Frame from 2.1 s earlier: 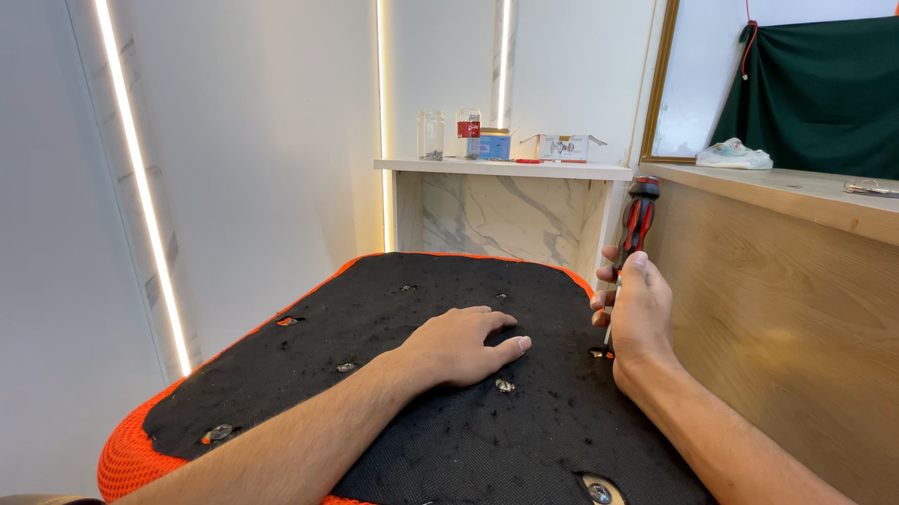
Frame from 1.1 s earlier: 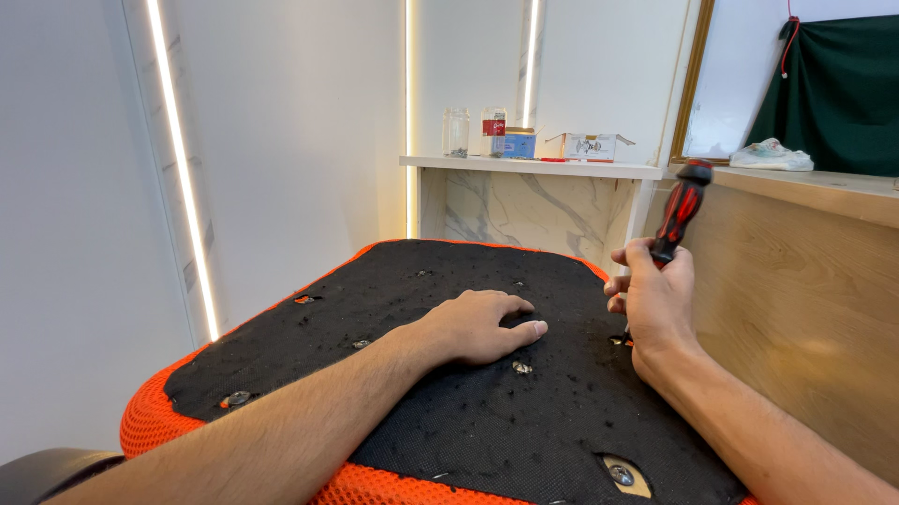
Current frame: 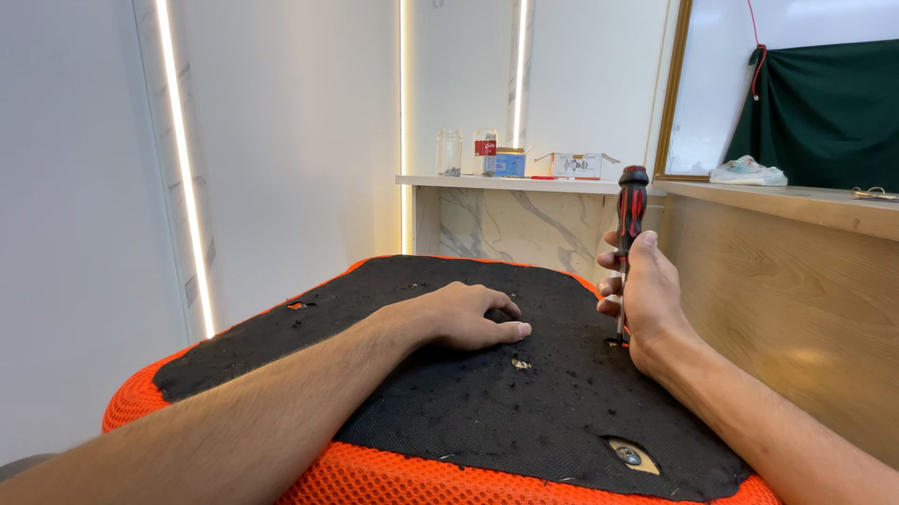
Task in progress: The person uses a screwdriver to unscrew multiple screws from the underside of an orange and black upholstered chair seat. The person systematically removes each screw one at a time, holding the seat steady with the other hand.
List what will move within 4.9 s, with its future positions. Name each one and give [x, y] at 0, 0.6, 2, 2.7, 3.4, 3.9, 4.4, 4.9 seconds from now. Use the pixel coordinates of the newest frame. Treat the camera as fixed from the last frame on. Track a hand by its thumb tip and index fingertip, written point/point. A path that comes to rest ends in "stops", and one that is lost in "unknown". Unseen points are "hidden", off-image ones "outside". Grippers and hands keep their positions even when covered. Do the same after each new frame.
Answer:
red and black screwdriver: [628, 233] [628, 221] [656, 238] [632, 223] [630, 232] [635, 228] [630, 225] [637, 234]
right hand: [647, 231]/[609, 242] [627, 229]/[616, 241] [631, 233]/[625, 251] [631, 231]/[613, 246] [641, 235]/[609, 247] [637, 235]/[611, 244] [628, 233]/[613, 247] [615, 235]/[619, 254]

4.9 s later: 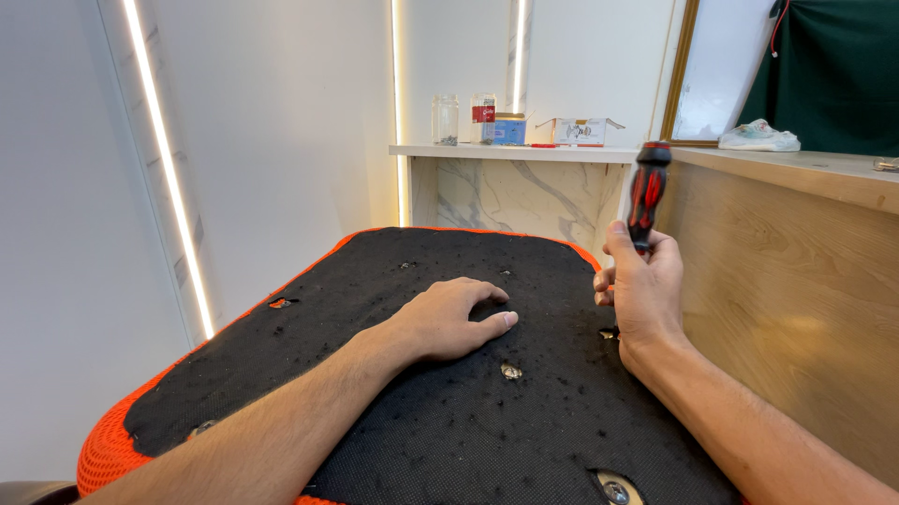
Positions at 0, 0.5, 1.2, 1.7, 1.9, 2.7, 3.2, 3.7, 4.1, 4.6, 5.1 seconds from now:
red and black screwdriver: [642, 217] [639, 217] [621, 215] [629, 213] [636, 213] [632, 216] [623, 217] [620, 218] [617, 220] [640, 224] [734, 231]
left hand: [510, 320]/[499, 299] [548, 341]/[530, 314] [545, 341]/[530, 316] [545, 342]/[532, 318] [544, 343]/[532, 318] [543, 342]/[531, 318] [544, 342]/[532, 318] [543, 339]/[534, 315] [543, 338]/[532, 315] [538, 336]/[530, 313] [575, 341]/[566, 316]
right hand: [619, 220]/[622, 239] [616, 223]/[620, 241] [617, 227]/[605, 235] [629, 225]/[619, 241] [632, 228]/[618, 241] [620, 228]/[620, 241] [640, 223]/[615, 242] [640, 219]/[601, 230] [633, 220]/[596, 231] [645, 231]/[621, 228] [720, 216]/[724, 224]

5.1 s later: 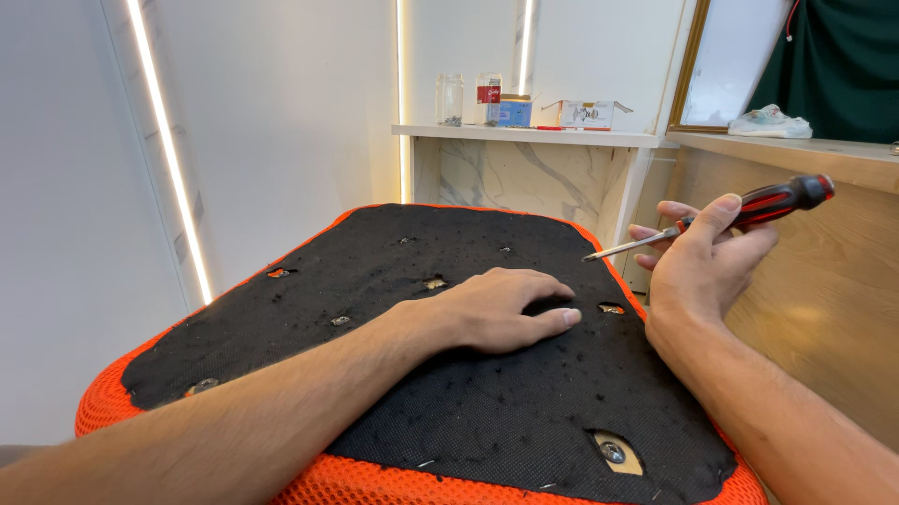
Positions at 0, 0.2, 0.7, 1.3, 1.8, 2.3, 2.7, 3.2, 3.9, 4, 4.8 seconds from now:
red and black screwdriver: [742, 212] [740, 210] [714, 188] [680, 199] [683, 194] [680, 195] [672, 196] [638, 192] [629, 188] [635, 183] [633, 181]
left hand: [574, 319]/[566, 296] [629, 332]/[619, 313] [614, 333]/[599, 316] [589, 325]/[591, 312] [588, 325]/[591, 315] [590, 324]/[590, 315] [585, 325]/[588, 316] [586, 323]/[587, 307] [589, 323]/[586, 307] [589, 324]/[586, 306] [582, 316]/[555, 290]
right hand: [727, 196]/[731, 205] [732, 184]/[739, 190] [683, 184]/[698, 189] [652, 198]/[665, 203] [652, 196]/[670, 200] [649, 196]/[667, 201] [640, 200]/[672, 186] [619, 208]/[669, 109] [609, 194]/[638, 116] [617, 187]/[647, 106] [611, 174]/[627, 99]

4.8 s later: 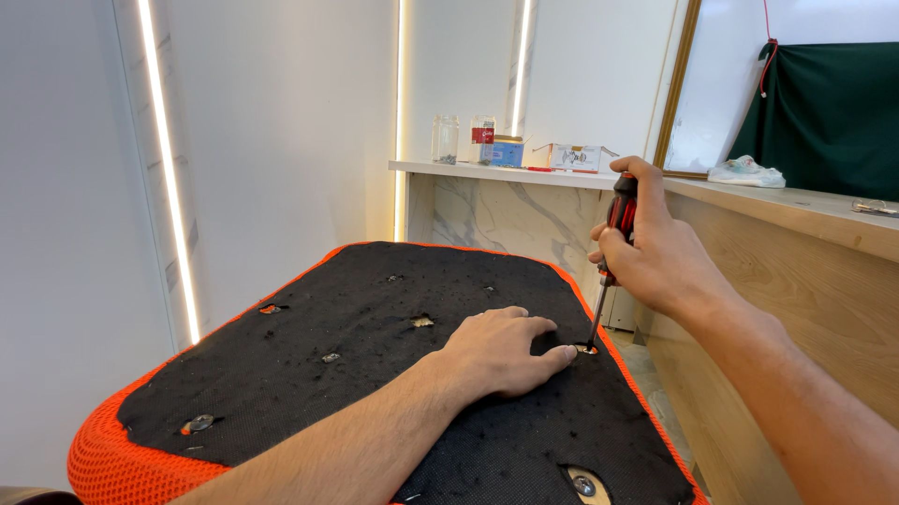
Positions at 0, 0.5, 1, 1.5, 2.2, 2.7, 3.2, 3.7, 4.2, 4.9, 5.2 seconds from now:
red and black screwdriver: [618, 229] [619, 233] [635, 229] [626, 231] [638, 234] [631, 237] [637, 228] [631, 235] [634, 235] [646, 237] [636, 234]
right hand: [598, 222]/[612, 154] [601, 249]/[627, 177] [614, 228]/[650, 168] [612, 246]/[642, 173] [614, 236]/[643, 165] [604, 239]/[643, 171] [610, 227]/[644, 165] [606, 246]/[645, 187] [604, 233]/[649, 170] [622, 237]/[671, 184] [617, 243]/[663, 177]

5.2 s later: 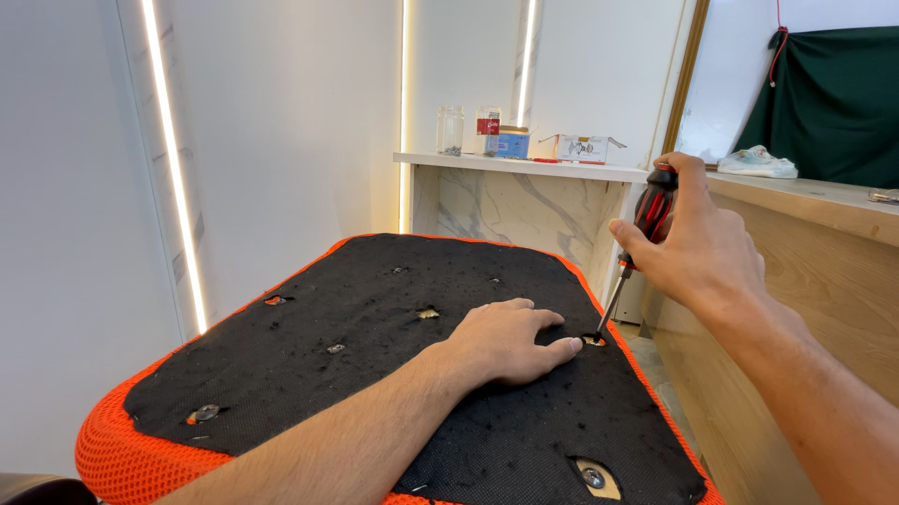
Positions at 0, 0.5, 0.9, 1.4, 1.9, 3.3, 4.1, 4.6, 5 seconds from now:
red and black screwdriver: [645, 226] [656, 223] [649, 223] [660, 232] [651, 227] [630, 224] [650, 230] [625, 216] [622, 226]
right hand: [626, 235]/[673, 168] [636, 231]/[679, 165] [632, 232]/[666, 167] [639, 232]/[688, 174] [624, 237]/[666, 165] [610, 237]/[638, 157] [627, 230]/[674, 164] [613, 219]/[643, 154] [604, 243]/[634, 158]

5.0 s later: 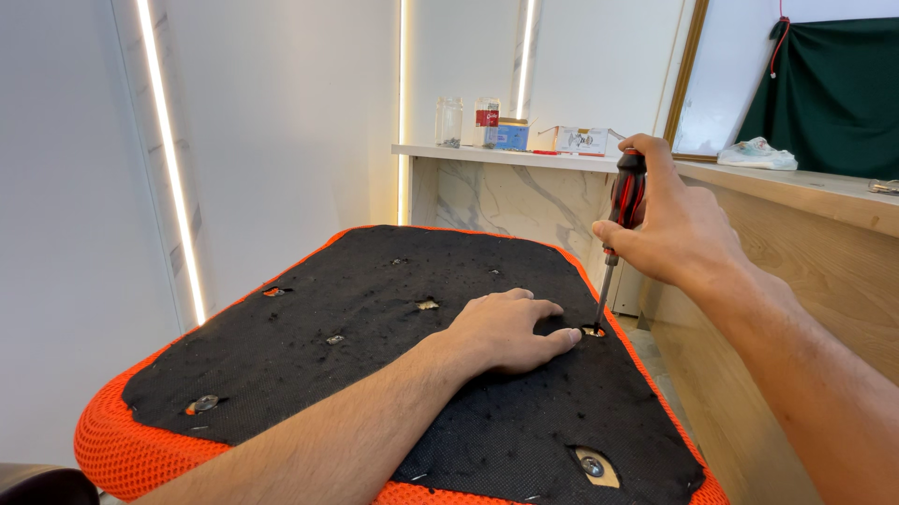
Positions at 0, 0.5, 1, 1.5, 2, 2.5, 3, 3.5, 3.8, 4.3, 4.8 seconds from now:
red and black screwdriver: [621, 216] [618, 212] [616, 211] [646, 217] [628, 212] [600, 207] [607, 214] [630, 212] stops
left hand: [574, 337]/[553, 311] [570, 346]/[583, 329] [564, 345]/[578, 324] [591, 345]/[579, 324] [593, 343]/[579, 325] [597, 347]/[580, 326] [598, 349]/[581, 327] [599, 355]/[582, 328] [598, 359]/[580, 333] [586, 342]/[554, 294] [582, 341]/[554, 311]
right hand: [602, 234]/[632, 147] [600, 214]/[633, 127] [604, 230]/[628, 147] [627, 221]/[675, 155] [607, 228]/[643, 159] [590, 219]/[604, 138] [586, 229]/[610, 142] [609, 212]/[646, 145] [610, 220]/[642, 140] [607, 229]/[636, 154] [611, 214]/[650, 140]

